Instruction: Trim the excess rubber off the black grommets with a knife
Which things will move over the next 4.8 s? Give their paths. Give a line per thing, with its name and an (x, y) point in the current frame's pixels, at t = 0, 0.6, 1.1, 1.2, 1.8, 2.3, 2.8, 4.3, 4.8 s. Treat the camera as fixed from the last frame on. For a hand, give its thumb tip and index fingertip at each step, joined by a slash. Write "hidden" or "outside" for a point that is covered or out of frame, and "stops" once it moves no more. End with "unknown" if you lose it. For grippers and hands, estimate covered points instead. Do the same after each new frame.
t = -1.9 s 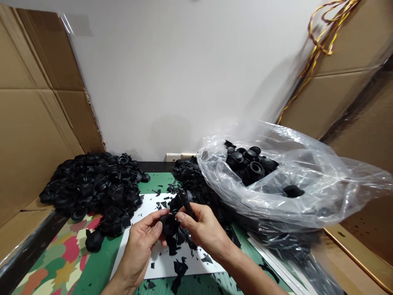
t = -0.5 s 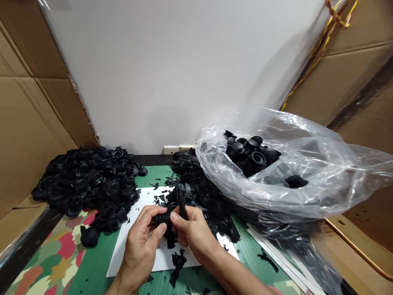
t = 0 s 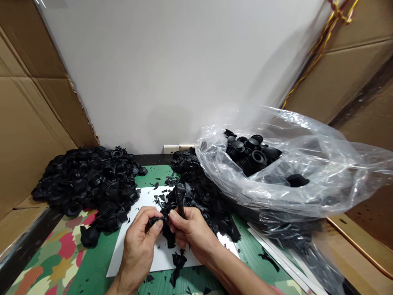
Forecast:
black-handled trimming knife: (181, 206) (198, 200) (193, 210) (192, 209) (205, 199) (198, 204) (194, 207) (188, 211) (186, 200)
left hand: (160, 218)/(162, 218) (159, 220)/(162, 220) (161, 220)/(164, 222) (161, 220)/(165, 222) (162, 220)/(165, 222) (160, 222)/(164, 222) (163, 224)/(165, 220) (167, 224)/(168, 224) (161, 222)/(162, 214)
right hand: (168, 210)/(174, 222) (181, 210)/(185, 206) (173, 215)/(175, 216) (172, 216)/(174, 217) (185, 201)/(187, 206) (179, 209)/(181, 209) (176, 214)/(178, 212) (168, 221)/(172, 222) (173, 208)/(175, 211)

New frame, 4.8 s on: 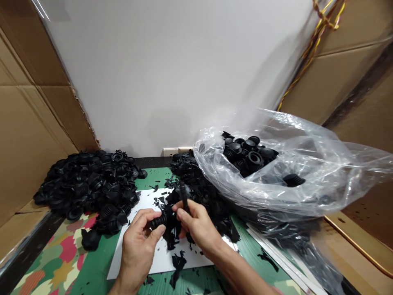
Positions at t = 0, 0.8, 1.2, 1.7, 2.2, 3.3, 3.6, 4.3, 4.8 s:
black-handled trimming knife: (185, 202) (181, 205) (186, 211) outside (175, 219) (178, 210) (179, 216) (181, 218) (179, 213)
black ribbed rubber grommet: (159, 221) (166, 219) (165, 228) (137, 265) (147, 233) (159, 226) (157, 222) (160, 222) (154, 229)
left hand: (161, 223)/(161, 216) (163, 217)/(165, 210) (161, 244)/(166, 210) (97, 220)/(123, 188) (150, 240)/(146, 227) (147, 232)/(155, 224) (148, 233)/(160, 226) (149, 231)/(158, 229) (148, 227)/(149, 219)
right hand: (173, 209)/(174, 212) (167, 215)/(173, 222) (169, 219)/(173, 220) (152, 275)/(149, 292) (154, 233)/(162, 239) (160, 222)/(171, 227) (163, 222)/(167, 227) (167, 225)/(172, 229) (161, 222)/(170, 228)

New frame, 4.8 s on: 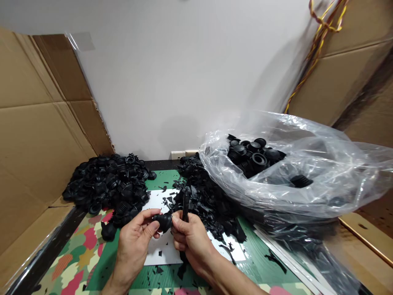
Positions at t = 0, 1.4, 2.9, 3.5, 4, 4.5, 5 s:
black-handled trimming knife: (185, 208) (180, 216) (187, 209) (195, 205) (193, 214) (191, 220) (190, 227)
black ribbed rubber grommet: (163, 221) (156, 221) (162, 223) (160, 225) (160, 227) stops
left hand: (159, 220)/(159, 213) (157, 215)/(154, 222) (164, 223)/(160, 215) (163, 225)/(158, 219) (164, 228)/(160, 222) (167, 228)/(163, 225) (168, 232)/(163, 226)
right hand: (170, 215)/(178, 222) (165, 232)/(166, 221) (166, 222)/(174, 226) (181, 205)/(180, 211) (177, 218)/(175, 215) (171, 223)/(171, 223) (169, 228)/(168, 231)

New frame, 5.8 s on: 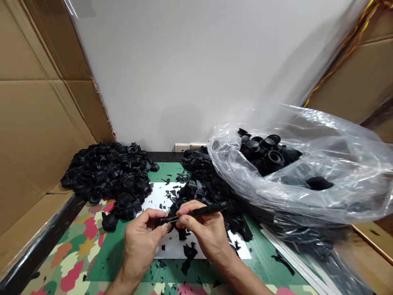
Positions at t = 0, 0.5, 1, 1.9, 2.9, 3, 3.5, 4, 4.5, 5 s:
black-handled trimming knife: (198, 211) (202, 204) (188, 206) (196, 198) (198, 197) (198, 197) (196, 195) (195, 195) (193, 196) (198, 196)
black ribbed rubber grommet: (162, 221) (162, 214) (169, 214) (177, 209) (177, 204) (176, 203) (176, 202) (175, 202) (174, 204) (188, 193)
left hand: (169, 223)/(165, 218) (168, 218)/(161, 208) (171, 219)/(164, 206) (175, 213)/(170, 194) (176, 209)/(174, 196) (176, 208)/(175, 196) (178, 207)/(176, 196) (176, 209)/(173, 197) (176, 209)/(172, 197) (167, 199)/(165, 198)
right hand: (180, 216)/(180, 216) (189, 203)/(187, 218) (175, 211)/(179, 219) (183, 205)/(189, 213) (184, 204)/(189, 211) (185, 204)/(189, 210) (184, 203)/(188, 209) (183, 203)/(188, 210) (179, 204)/(185, 213) (192, 194)/(195, 201)

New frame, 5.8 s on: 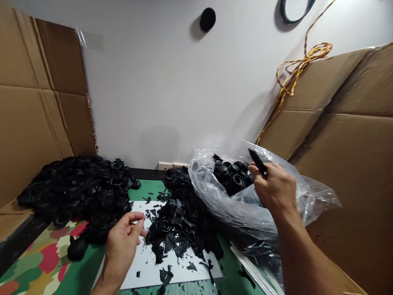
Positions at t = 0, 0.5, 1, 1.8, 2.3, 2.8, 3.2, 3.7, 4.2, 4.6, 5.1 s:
black-handled trimming knife: (259, 164) (220, 193) (216, 204) (195, 213) (186, 216) (175, 227) (200, 206) (170, 223) (174, 219) (175, 220) (177, 218)
black ribbed rubber grommet: hidden (168, 210) (159, 225) (152, 219) (160, 218) (155, 224) (153, 221) (156, 230) (159, 226) (158, 229) (157, 235)
left hand: (148, 218)/(144, 218) (171, 204)/(173, 205) (156, 227)/(159, 219) (156, 219)/(148, 209) (159, 221)/(151, 216) (157, 224)/(143, 220) (154, 220)/(145, 216) (153, 225)/(155, 217) (163, 225)/(158, 219) (167, 235)/(162, 223) (164, 237)/(163, 234)
right hand: (251, 165)/(249, 169) (209, 189)/(199, 189) (200, 199)/(197, 202) (181, 212)/(176, 214) (169, 213)/(168, 213) (173, 218)/(165, 220) (185, 204)/(182, 211) (161, 227)/(158, 225) (168, 220)/(162, 217) (163, 224)/(165, 229) (165, 224)/(169, 229)

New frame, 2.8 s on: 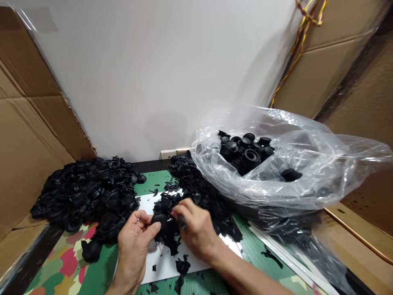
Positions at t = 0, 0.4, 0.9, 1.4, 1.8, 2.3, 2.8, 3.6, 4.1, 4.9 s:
black-handled trimming knife: (182, 221) (206, 196) (175, 220) (179, 214) (180, 214) (182, 212) (189, 202) (175, 237) (164, 251) (192, 219)
black ribbed rubber grommet: (160, 222) (158, 218) (161, 229) (163, 224) (163, 227) (163, 234) outside (154, 240) (152, 244) (155, 232)
left hand: (161, 222)/(147, 219) (157, 219)/(149, 214) (157, 225)/(158, 214) (167, 223)/(163, 214) (172, 234)/(167, 220) (171, 235)/(170, 231) (190, 294)/(187, 289) (159, 244)/(156, 227) (160, 249)/(161, 236) (153, 223)/(150, 227)
right hand: (178, 212)/(171, 215) (188, 197)/(186, 204) (165, 225)/(161, 224) (173, 216)/(165, 214) (168, 221)/(170, 226) (170, 221)/(175, 225) (176, 208)/(180, 215) (167, 232)/(158, 236) (170, 239)/(164, 244) (177, 219)/(173, 217)

